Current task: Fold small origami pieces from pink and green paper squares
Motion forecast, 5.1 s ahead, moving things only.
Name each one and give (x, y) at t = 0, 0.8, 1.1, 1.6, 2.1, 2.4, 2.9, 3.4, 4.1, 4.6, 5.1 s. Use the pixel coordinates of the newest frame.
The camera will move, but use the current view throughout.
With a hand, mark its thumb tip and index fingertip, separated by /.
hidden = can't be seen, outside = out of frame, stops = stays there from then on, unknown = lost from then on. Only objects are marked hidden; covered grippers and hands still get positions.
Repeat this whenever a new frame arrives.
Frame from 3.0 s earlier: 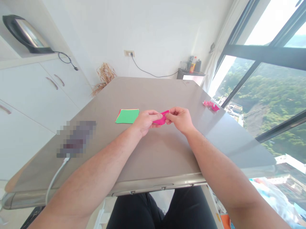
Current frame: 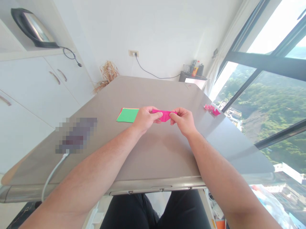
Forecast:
left hand: (164, 114)/(162, 114) (167, 117)/(164, 119) (164, 114)/(162, 115) (158, 109)/(158, 111) (159, 109)/(159, 112) (166, 114)/(164, 116) (167, 116)/(170, 115) (163, 112)/(160, 112) (165, 117)/(164, 116) (161, 116)/(163, 113) (158, 115)/(160, 113)
right hand: (170, 114)/(171, 116) (168, 118)/(169, 120) (169, 115)/(170, 119) (170, 114)/(173, 118) (169, 116)/(170, 118) (168, 116)/(169, 119) (164, 112)/(164, 109) (168, 113)/(166, 113) (167, 118)/(165, 115) (170, 117)/(168, 114) (174, 116)/(170, 114)

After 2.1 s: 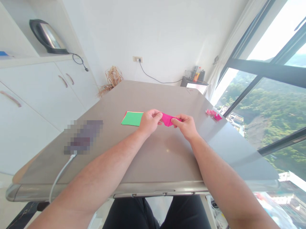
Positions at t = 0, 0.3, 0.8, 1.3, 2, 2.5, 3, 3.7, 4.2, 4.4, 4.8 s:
left hand: (163, 113)/(163, 116) (169, 119)/(168, 120) (171, 120)/(173, 119) (166, 116)/(164, 116) (169, 121)/(167, 120) (165, 120)/(166, 117) (161, 118)/(164, 117) (167, 117)/(163, 112) (170, 120)/(168, 119) stops
right hand: (172, 120)/(173, 122) (171, 120)/(172, 123) (167, 117)/(168, 113) (171, 118)/(170, 118) (170, 122)/(168, 119) (174, 121)/(171, 118) (178, 120)/(173, 118) (174, 116)/(173, 111) (170, 120)/(170, 120) stops

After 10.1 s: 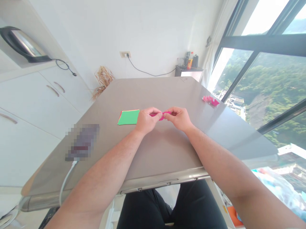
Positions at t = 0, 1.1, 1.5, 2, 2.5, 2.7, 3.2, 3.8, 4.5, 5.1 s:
left hand: (163, 114)/(162, 115) (162, 115)/(162, 119) (162, 117)/(164, 119) (162, 114)/(163, 116) (162, 114)/(163, 116) (161, 114)/(163, 116) (160, 111)/(160, 113) (158, 104)/(157, 106) (164, 112)/(162, 107) (165, 113)/(163, 108)

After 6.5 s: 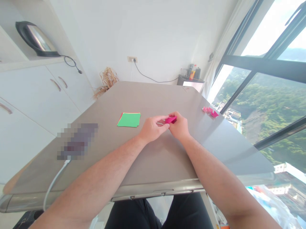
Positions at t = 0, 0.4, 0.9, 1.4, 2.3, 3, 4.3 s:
folded pink origami paper: (171, 120) (171, 120) (164, 120) (165, 124) (162, 117) (164, 120) (164, 124)
left hand: (170, 125)/(170, 117) (170, 123)/(170, 118) (162, 116)/(160, 118) (165, 117)/(166, 120) (164, 116)/(161, 109) (165, 118)/(163, 118) (164, 118)/(162, 122)
right hand: (169, 124)/(168, 119) (169, 122)/(168, 119) (168, 121)/(164, 120) (168, 121)/(168, 117) (165, 120)/(165, 119) (168, 118)/(166, 119) (167, 120)/(162, 121)

